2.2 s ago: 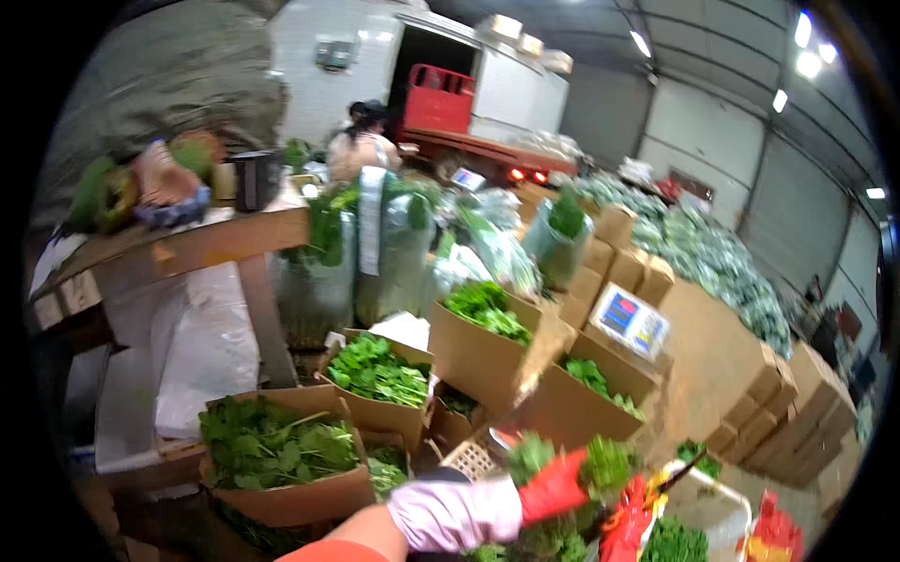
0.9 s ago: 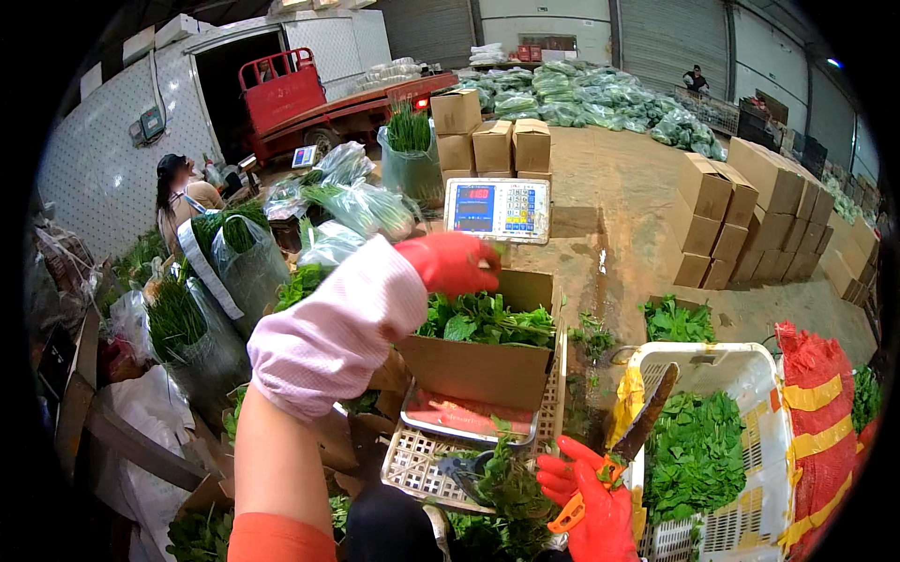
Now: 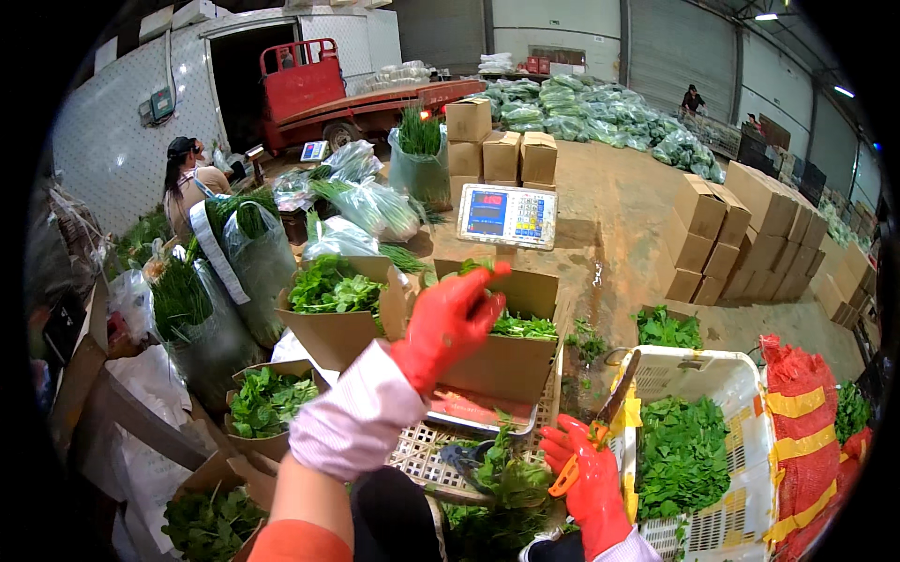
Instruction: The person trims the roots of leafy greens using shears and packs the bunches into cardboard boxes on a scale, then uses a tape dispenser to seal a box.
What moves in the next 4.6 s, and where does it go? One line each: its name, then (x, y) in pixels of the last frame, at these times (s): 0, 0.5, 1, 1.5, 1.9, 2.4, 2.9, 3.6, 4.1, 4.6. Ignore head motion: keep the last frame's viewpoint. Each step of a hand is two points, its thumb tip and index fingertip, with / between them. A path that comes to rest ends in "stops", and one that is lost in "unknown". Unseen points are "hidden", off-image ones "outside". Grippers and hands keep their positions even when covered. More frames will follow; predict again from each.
knife with orange handle: (599, 424) (545, 442) (514, 475) stops
small bunch of leafy greens: (506, 323) (506, 323) (506, 323) (450, 316) (476, 282) (553, 180) (625, 202) (762, 401) (683, 434) hidden
left hand: (493, 303)/(500, 268) (407, 339)/(382, 313) (408, 335)/(391, 300) (454, 373)/(456, 363) (456, 363)/(457, 353) (462, 362)/(465, 328) (418, 351)/(402, 300) (419, 353)/(416, 302) (369, 328)/(356, 308) (399, 318)/(394, 307)
right hand: (581, 428)/(566, 422) (530, 450)/(539, 443) (547, 383)/(555, 368) (508, 370)/(518, 344) (521, 310)/(528, 293) (573, 219)/(563, 216) (622, 247)/(625, 241) (734, 404)/(738, 400) (710, 439)/(706, 437) (597, 321)/(618, 318)

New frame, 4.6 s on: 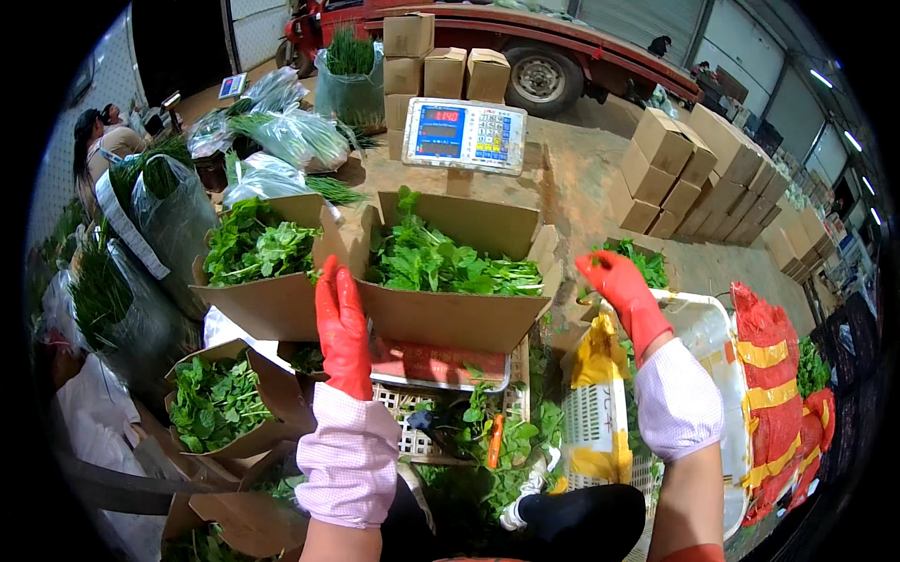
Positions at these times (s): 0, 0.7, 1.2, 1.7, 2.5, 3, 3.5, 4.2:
open cardboard box of greens: (453, 278) (503, 287) hidden hidden outside outside stops
left hand: (343, 277)/(334, 261) (378, 286)/(388, 270) outside/(765, 514) outside outside (647, 558)/(645, 524) outside unknown
right hand: (578, 263)/(597, 258) (614, 276)/(619, 261) unknown

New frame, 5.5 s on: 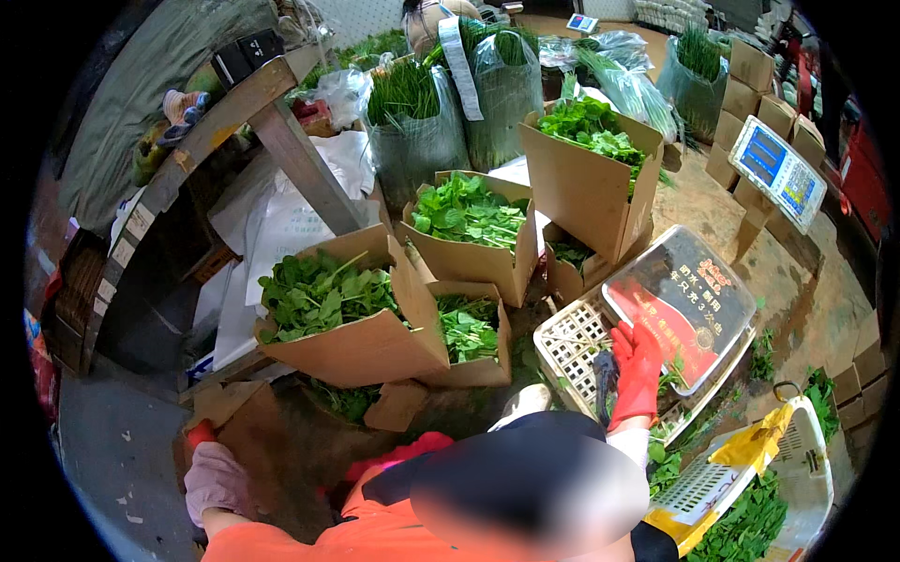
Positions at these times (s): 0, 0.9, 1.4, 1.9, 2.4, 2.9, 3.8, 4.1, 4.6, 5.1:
open cardboard box: (239, 429) (256, 416) (186, 313) (388, 285) (617, 258) (714, 248) (693, 261) stops
left hand: (207, 426)/(206, 425) (218, 404)/(215, 404) (462, 324)/(460, 305) unknown
right hand: (639, 325)/(636, 319) (462, 386)/(432, 369) (520, 278)/(499, 263) (723, 370)/(706, 366) (654, 433)/(659, 415) outside outside outside outside (716, 523)/(721, 522)

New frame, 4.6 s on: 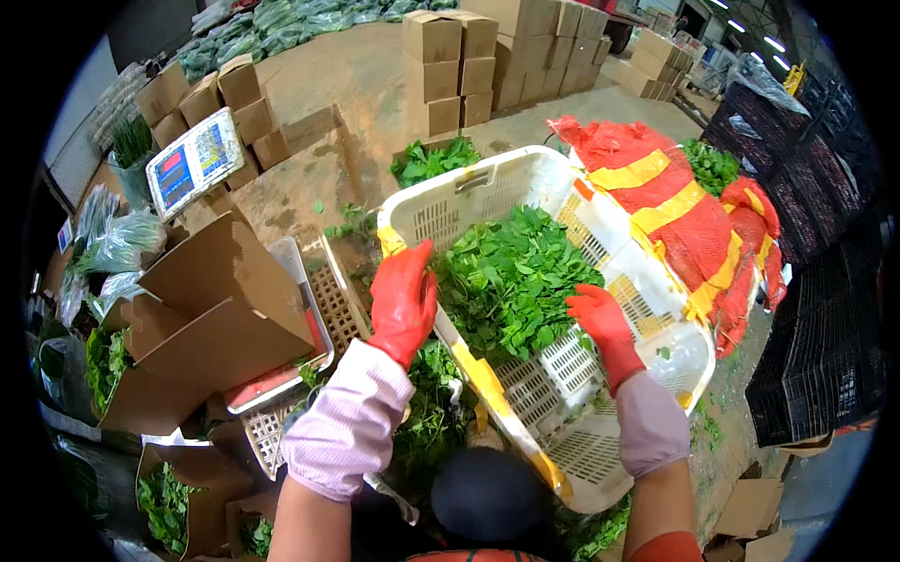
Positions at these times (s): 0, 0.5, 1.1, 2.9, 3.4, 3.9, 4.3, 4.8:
large bunch of leafy greens: (527, 288) (527, 288) (532, 281) (547, 311) (544, 308) (566, 306) (588, 321) (458, 300)
left hand: (430, 281)/(429, 247) (439, 273)/(454, 252) (435, 274)/(452, 255) (439, 276)/(453, 256) (439, 277)/(453, 256) (439, 278)/(453, 256) (449, 276)/(456, 255) (406, 375)/(412, 293)
right hand: (575, 302)/(576, 290) (507, 292)/(509, 285) (503, 273)/(498, 267) (537, 278)/(533, 268) (536, 275)/(535, 263) (567, 285)/(558, 280) (604, 295)/(597, 287) (467, 281)/(455, 272)

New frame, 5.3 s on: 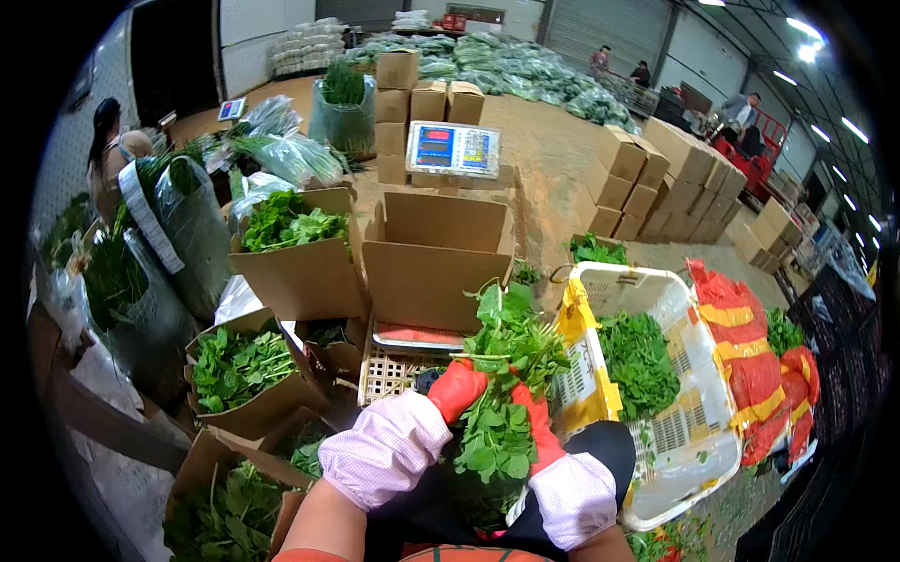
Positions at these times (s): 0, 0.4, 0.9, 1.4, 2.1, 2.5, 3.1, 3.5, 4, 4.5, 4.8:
knife with orange handle: hidden hidden hidden hidden (543, 410) (510, 428) (503, 428) (520, 418) (506, 429) (517, 423) (520, 443)
large bunch of leafy greens: (503, 382) (507, 404) (509, 372) (431, 357) (456, 365) (459, 368) (463, 378) (462, 380) (485, 405) (501, 414) (485, 403)
left hand: (503, 371)/(508, 364) (514, 412)/(525, 377) (502, 375)/(508, 350) (441, 371)/(445, 355) (472, 369)/(473, 364) (477, 372)/(476, 373) (480, 387)/(479, 387) (473, 390)/(472, 380) (485, 395)/(479, 378) (491, 415)/(506, 395) (476, 399)/(498, 377)
right hand: (503, 379)/(508, 365) (506, 409)/(517, 382) (491, 394)/(496, 362) (493, 394)/(503, 393) (527, 411)/(519, 411) (504, 438)/(501, 432) (494, 442)/(490, 451) (509, 437)/(504, 434) (497, 440)/(510, 432) (508, 431)/(509, 433) (517, 446)/(517, 438)

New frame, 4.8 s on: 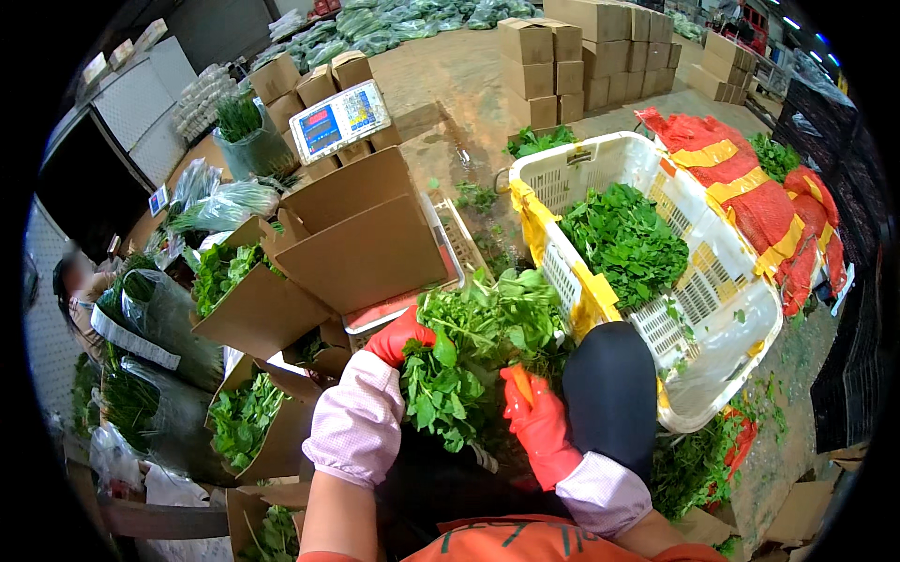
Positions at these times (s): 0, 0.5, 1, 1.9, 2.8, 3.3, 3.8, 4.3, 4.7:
knife with orange handle: (519, 378) (485, 356) (504, 364) (526, 268) (519, 243) (534, 218) (547, 232) (558, 213) (517, 290)
large bunch of leafy greens: (464, 351) (453, 383) (456, 390) (473, 378) (483, 381) (270, 167) (399, 228) (364, 218) (364, 218)
left hand: (451, 351)/(466, 318) (457, 375)/(477, 340) (449, 369)/(467, 330) (487, 356)/(510, 309) (496, 357)/(510, 320) (287, 146)/(273, 121) (400, 247)/(397, 225) (375, 184)/(377, 157) (421, 223)/(415, 195)
right hand: (515, 383)/(514, 373) (501, 381)/(504, 379) (507, 377)/(510, 367) (505, 322)/(506, 309) (503, 271)/(507, 249) (532, 254)/(534, 242) (541, 266)/(542, 251) (542, 251)/(541, 243) (513, 310)/(510, 302)

